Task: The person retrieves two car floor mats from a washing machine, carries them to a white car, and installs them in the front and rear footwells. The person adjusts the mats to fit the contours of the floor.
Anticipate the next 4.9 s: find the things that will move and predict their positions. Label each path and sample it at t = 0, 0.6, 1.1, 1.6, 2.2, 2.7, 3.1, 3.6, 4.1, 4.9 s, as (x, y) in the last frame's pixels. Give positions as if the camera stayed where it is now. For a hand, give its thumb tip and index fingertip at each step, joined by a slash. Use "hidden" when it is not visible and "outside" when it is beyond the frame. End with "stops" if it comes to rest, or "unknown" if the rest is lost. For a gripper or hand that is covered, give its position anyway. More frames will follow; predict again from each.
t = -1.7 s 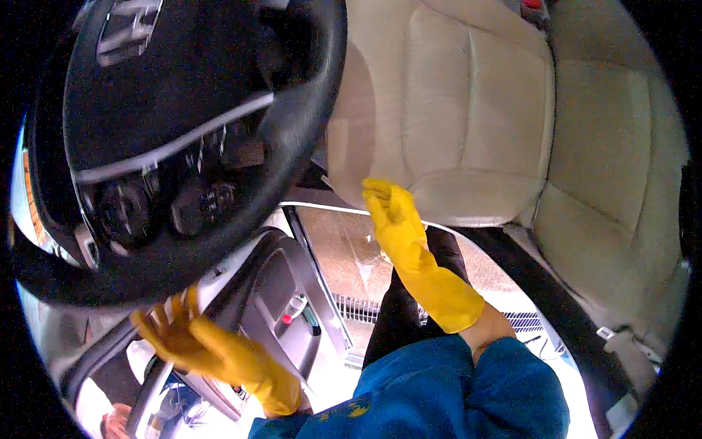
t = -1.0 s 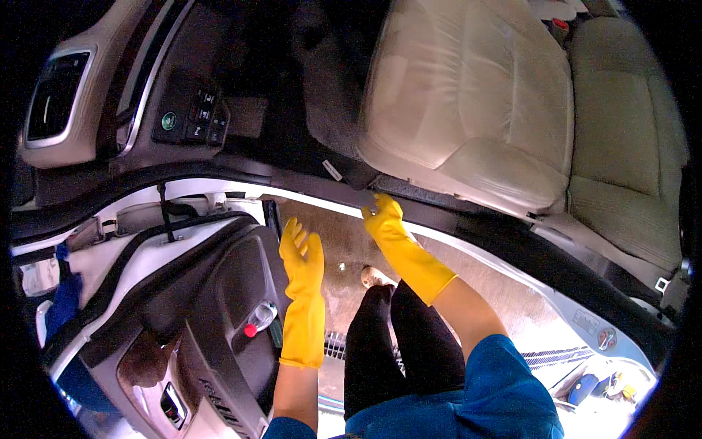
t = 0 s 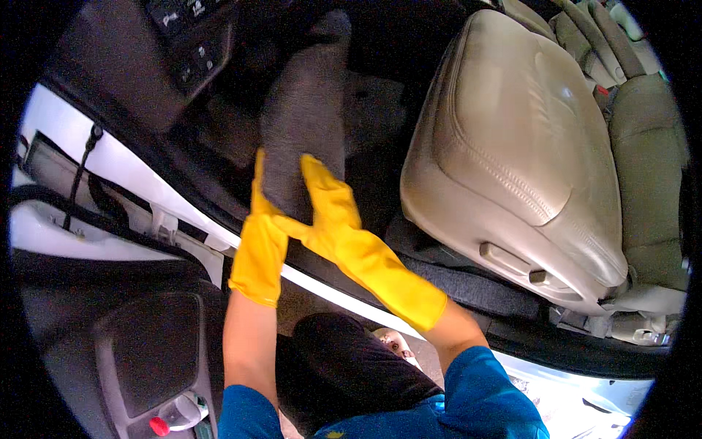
dark gray contoured floor mat with logo badge: (307, 121) (297, 154) (310, 158) (328, 168) (288, 183) (313, 206) (309, 196) (310, 156) (320, 166) (311, 158)
left hand: (272, 157)/(294, 152) (244, 162)/(226, 153) (260, 172)/(242, 161) (263, 189)/(250, 176) (237, 174)/(236, 153) (256, 201)/(251, 178) (259, 196)/(247, 181) (251, 165)/(239, 162) (262, 170)/(250, 171) (260, 172)/(246, 170)
right hand: (287, 216)/(309, 158) (343, 193)/(340, 215) (346, 203)/(378, 191) (391, 187)/(399, 165) (317, 174)/(340, 155) (362, 171)/(370, 152) (373, 150)/(381, 132) (379, 124)/(392, 109) (371, 160)/(396, 139) (361, 147)/(376, 135)

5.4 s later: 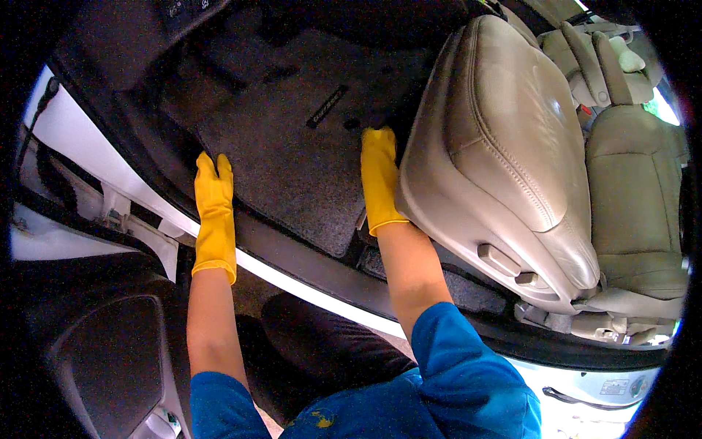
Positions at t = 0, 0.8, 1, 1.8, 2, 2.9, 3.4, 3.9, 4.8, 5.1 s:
dark gray contoured floor mat with logo badge: (302, 137) (306, 143) (305, 142) (282, 133) (266, 135) (311, 135) (309, 141) (313, 134) (315, 131) (299, 130)
left hand: (225, 155)/(209, 153) (228, 159)/(216, 159) (225, 159)/(214, 157) (220, 160)/(206, 157) (216, 161)/(201, 159) (228, 161)/(214, 155) (230, 161)/(218, 155) (234, 161)/(220, 155) (232, 164)/(220, 160) (225, 171)/(217, 161)
right hand: (369, 125)/(381, 132) (368, 130)/(387, 129) (370, 127)/(386, 129) (328, 112)/(344, 102) (320, 114)/(338, 105) (364, 135)/(383, 137) (362, 132)/(371, 119) (368, 118)/(377, 116) (378, 88)/(383, 87) (389, 79)/(395, 80)

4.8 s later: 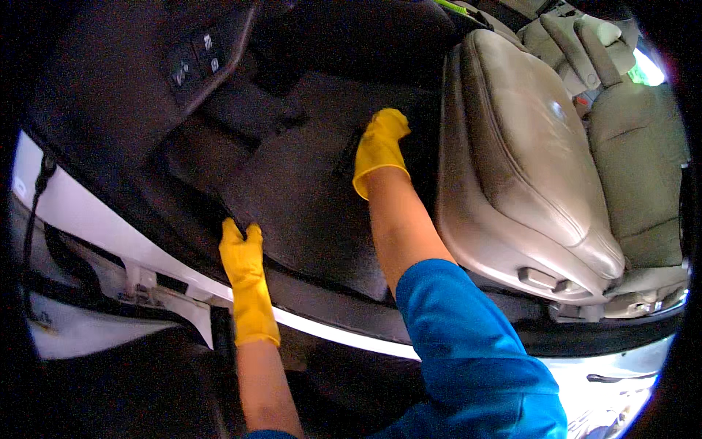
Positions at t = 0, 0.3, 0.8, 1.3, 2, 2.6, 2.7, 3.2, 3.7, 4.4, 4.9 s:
dark gray contoured floor mat with logo badge: (324, 181) (306, 179) (318, 175) (310, 182) (308, 178) (305, 181) (309, 179) (308, 180) (307, 180) (301, 177) (309, 177)
left hand: (247, 226)/(234, 224) (242, 235)/(231, 225) (245, 235)/(234, 219) (246, 232)/(238, 225) (241, 234)/(236, 239) (244, 221)/(221, 225) (244, 221)/(223, 224) (240, 228)/(228, 221) (238, 228)/(219, 223) (239, 228)/(221, 226) (243, 227)/(229, 229)
right hand: (375, 126)/(379, 124) (382, 114)/(387, 113) (387, 116)/(390, 116) (382, 120)/(387, 117) (385, 114)/(392, 113) (381, 112)/(383, 110) (384, 109)/(388, 104) (318, 125)/(325, 110) (371, 117)/(383, 105) (376, 104)/(381, 101) (369, 125)/(374, 123)

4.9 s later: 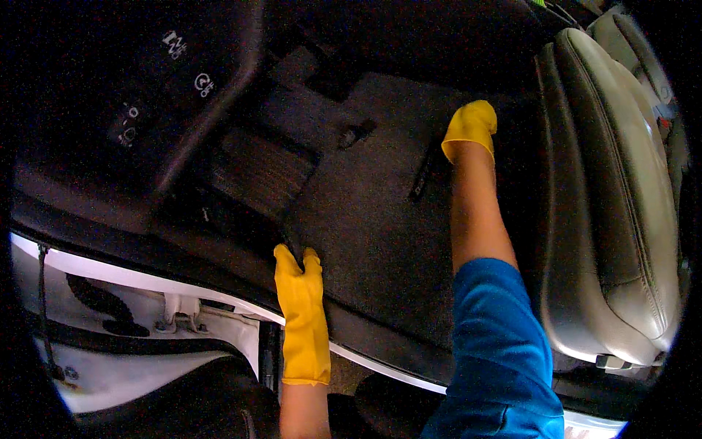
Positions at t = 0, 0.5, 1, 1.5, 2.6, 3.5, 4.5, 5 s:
left hand: (308, 251)/(292, 250) (297, 243)/(268, 229) (344, 316)/(327, 294) outside unknown
right hand: (457, 133)/(462, 131) (409, 144)/(429, 127) (426, 307)/(448, 275) outside/(468, 435) unknown

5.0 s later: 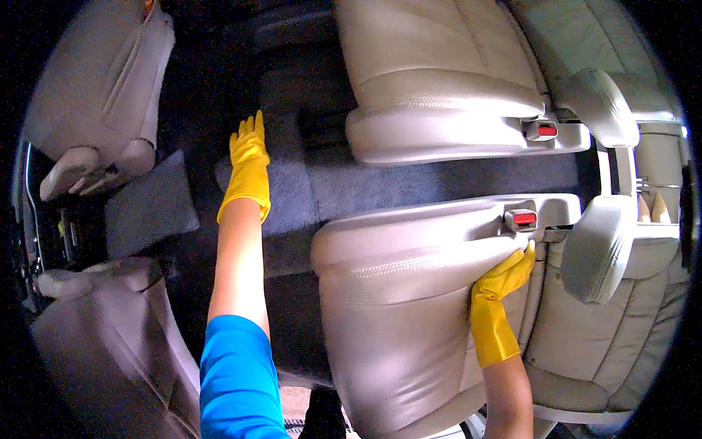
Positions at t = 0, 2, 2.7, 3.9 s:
left hand: (260, 149)/(260, 111) (288, 351)/(262, 343) (293, 378)/(278, 367) (264, 181)/(232, 182)
right hand: (517, 251)/(531, 243) (523, 237)/(525, 231) (527, 231)/(525, 231) (527, 245)/(533, 238)

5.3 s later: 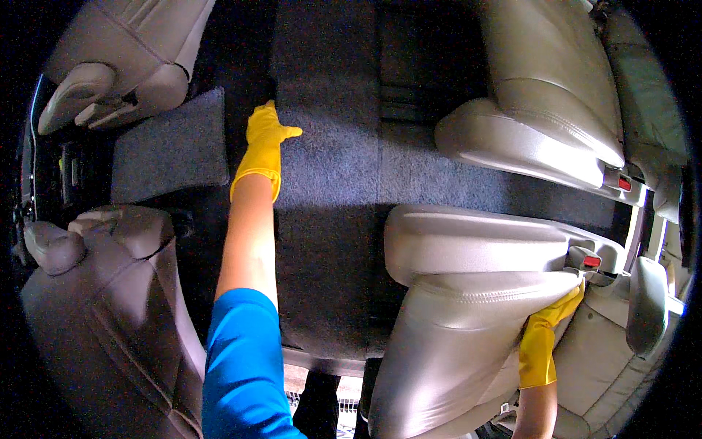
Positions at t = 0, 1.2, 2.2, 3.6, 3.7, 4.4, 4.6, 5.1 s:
long dark gray carpet floor mat: (327, 148) (276, 160) (275, 163) (268, 122) (269, 120) (257, 124) (250, 134) (279, 145)
left hand: (290, 133)/(267, 99) (281, 293)/(247, 290) (231, 273)/(219, 272) (338, 103)/(324, 81) (336, 96)/(326, 81) (300, 72)/(290, 75) (293, 76)/(280, 80) (276, 94)/(254, 73)

